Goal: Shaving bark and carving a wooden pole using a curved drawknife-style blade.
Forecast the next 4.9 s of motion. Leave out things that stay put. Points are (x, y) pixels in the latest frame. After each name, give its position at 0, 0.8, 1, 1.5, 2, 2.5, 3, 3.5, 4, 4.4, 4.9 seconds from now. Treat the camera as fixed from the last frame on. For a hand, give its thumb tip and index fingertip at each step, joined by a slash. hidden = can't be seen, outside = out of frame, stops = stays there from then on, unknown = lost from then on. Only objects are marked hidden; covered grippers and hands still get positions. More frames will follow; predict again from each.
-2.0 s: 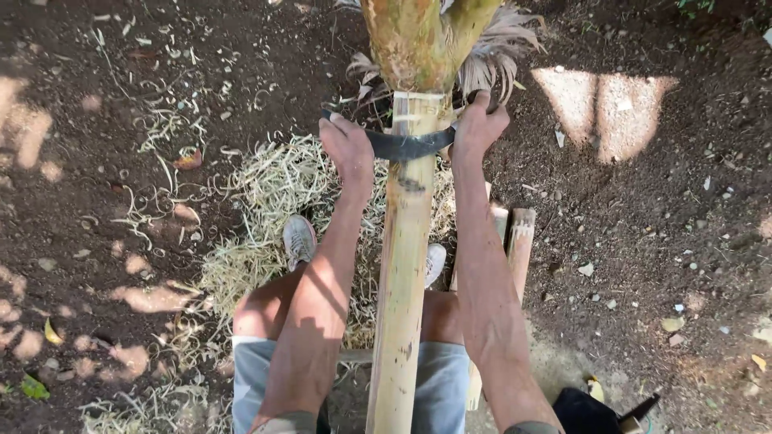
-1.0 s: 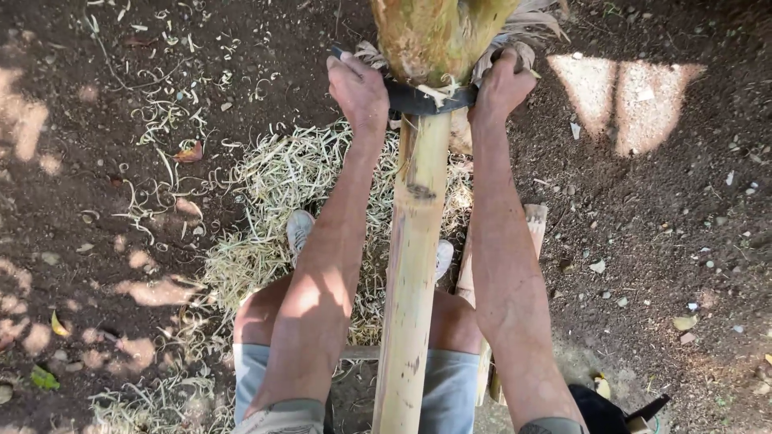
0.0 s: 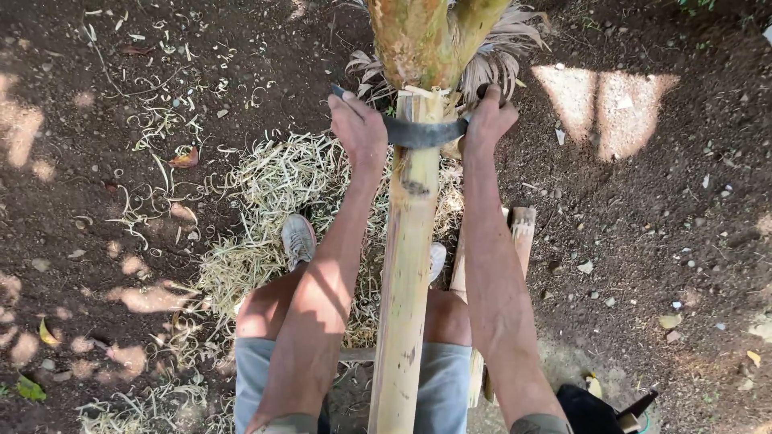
curved dark sickle blade: (419, 134) (433, 149) (479, 133) (472, 186) (472, 224) (472, 226) (474, 229) (467, 227) (465, 222) (478, 209) (417, 187)
left hand: (350, 92)/(356, 103) (390, 121)/(394, 116) (401, 124)/(396, 112) (420, 91)/(423, 90) (438, 149)/(439, 133) (443, 172)/(457, 162) (439, 157)/(396, 125) (424, 155)/(400, 142) (429, 149)/(399, 141) (443, 146)/(394, 120) (342, 154)/(367, 157)
right hand: (490, 88)/(481, 92) (502, 129)/(491, 128) (515, 134)/(507, 129) (494, 200)/(492, 197) (483, 223)/(481, 220) (485, 222)/(480, 218) (486, 224)/(481, 223) (479, 218)/(473, 213) (481, 218)/(475, 217) (501, 202)/(495, 199) (502, 126)/(486, 129)

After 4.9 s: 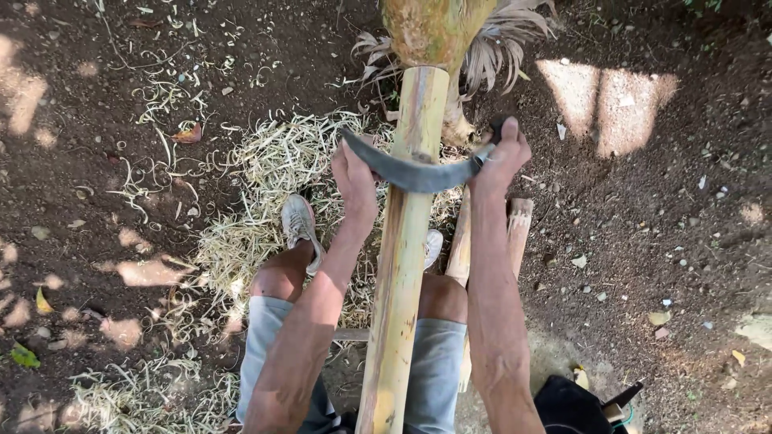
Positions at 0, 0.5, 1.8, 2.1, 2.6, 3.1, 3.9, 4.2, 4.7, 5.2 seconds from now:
curved dark sickle blade: (422, 177) (419, 147) (437, 86) (444, 85) (429, 141) (435, 126) (440, 93) (430, 152) (440, 122) (453, 88)
left hand: (347, 139)/(373, 144) (343, 92)/(354, 107) (362, 27)/(375, 49) (368, 31)/(380, 49) (351, 103)/(368, 117) (358, 86)/(374, 102) (363, 42)/(378, 62) (361, 120)/(374, 133) (369, 85)/(383, 101) (375, 49)/(390, 68)
right hand: (511, 118)/(495, 121) (499, 108)/(487, 114) (517, 47)/(511, 60) (517, 48)/(514, 54) (495, 97)/(487, 105) (510, 74)/(498, 85) (521, 37)/(509, 48) (504, 94)/(496, 101) (521, 68)/(514, 75) (534, 34)/(529, 44)

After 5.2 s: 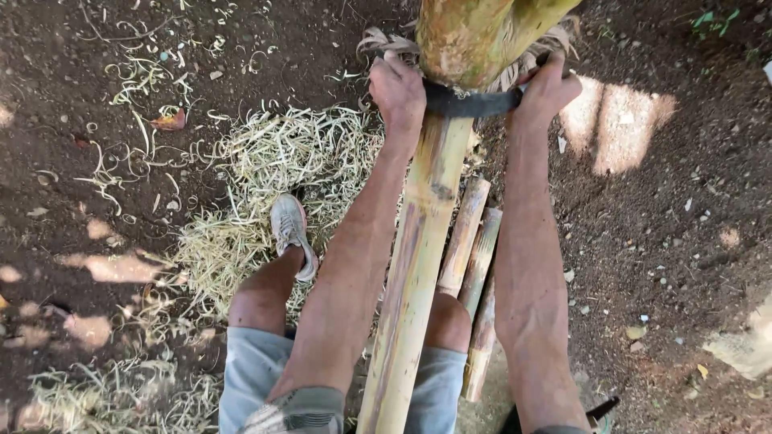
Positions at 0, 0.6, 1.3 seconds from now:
curved dark sickle blade: (466, 105) (446, 160) (450, 116)
left hand: (390, 56)/(403, 78) (372, 126)/(388, 133) (378, 84)/(389, 90)
right hand: (551, 58)/(545, 68) (528, 108)/(528, 108) (539, 63)/(538, 67)

